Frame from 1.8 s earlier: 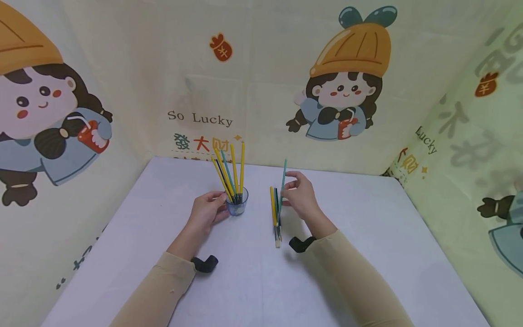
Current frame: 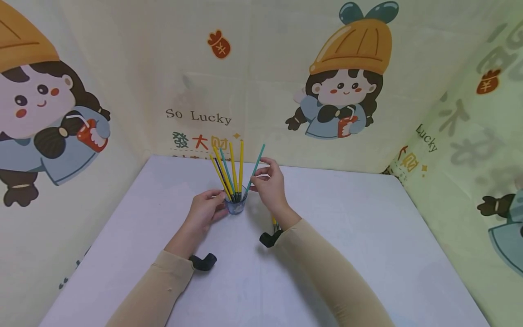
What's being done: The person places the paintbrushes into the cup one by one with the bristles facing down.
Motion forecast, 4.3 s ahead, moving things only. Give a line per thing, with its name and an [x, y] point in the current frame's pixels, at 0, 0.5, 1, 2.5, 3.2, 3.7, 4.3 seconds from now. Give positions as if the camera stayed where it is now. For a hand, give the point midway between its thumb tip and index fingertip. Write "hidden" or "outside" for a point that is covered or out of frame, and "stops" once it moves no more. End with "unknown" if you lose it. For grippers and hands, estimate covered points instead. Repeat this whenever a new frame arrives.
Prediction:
right hand: [254, 167] [250, 172] [260, 175] [282, 195] [279, 200] [280, 203] [281, 208]

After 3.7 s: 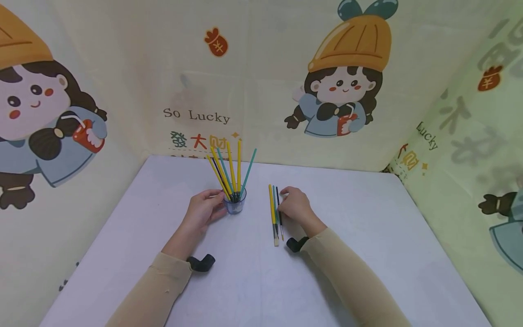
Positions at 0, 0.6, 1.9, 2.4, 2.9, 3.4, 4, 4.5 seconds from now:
thin dark paintbrush: [280, 213] [283, 214] [283, 196] [274, 189] [265, 179] [262, 175] [252, 181] [248, 183]
right hand: [280, 202] [280, 207] [284, 185] [280, 177] [272, 168] [268, 166] [256, 174] [255, 178]

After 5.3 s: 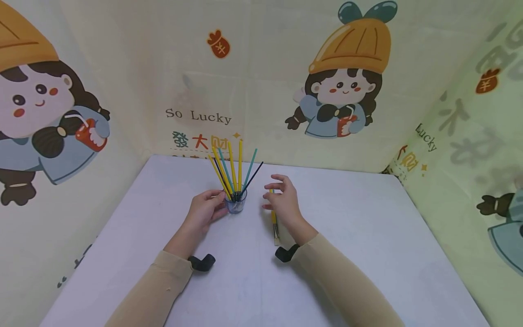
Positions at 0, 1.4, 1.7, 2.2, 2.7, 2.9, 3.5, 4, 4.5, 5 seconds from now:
short teal paintbrush: [276, 211] [276, 211] [276, 211] [277, 212] [281, 215] [283, 215] [279, 207] [273, 203] [270, 189] [268, 181]
right hand: [267, 184] [278, 198] [277, 200] [278, 203] [281, 205] [281, 205] [280, 198] [277, 189] [277, 179] [274, 173]

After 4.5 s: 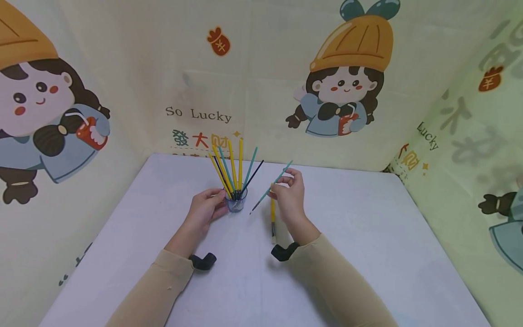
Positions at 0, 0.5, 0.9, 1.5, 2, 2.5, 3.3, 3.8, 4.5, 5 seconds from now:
short teal paintbrush: [270, 188] [268, 180] [261, 178] [254, 184] stops
right hand: [278, 178] [275, 172] [267, 173] [256, 180] [261, 185] [272, 183] [277, 190] [275, 195] [271, 201] [274, 202]

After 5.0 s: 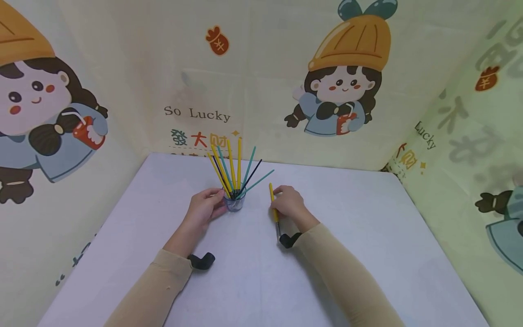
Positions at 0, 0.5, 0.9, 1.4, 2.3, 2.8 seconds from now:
thick yellow paintbrush: [275, 213] [275, 211] [273, 206] [272, 198] [266, 178] [256, 184]
right hand: [273, 202] [275, 198] [278, 190] [281, 182] [274, 170] [262, 178]

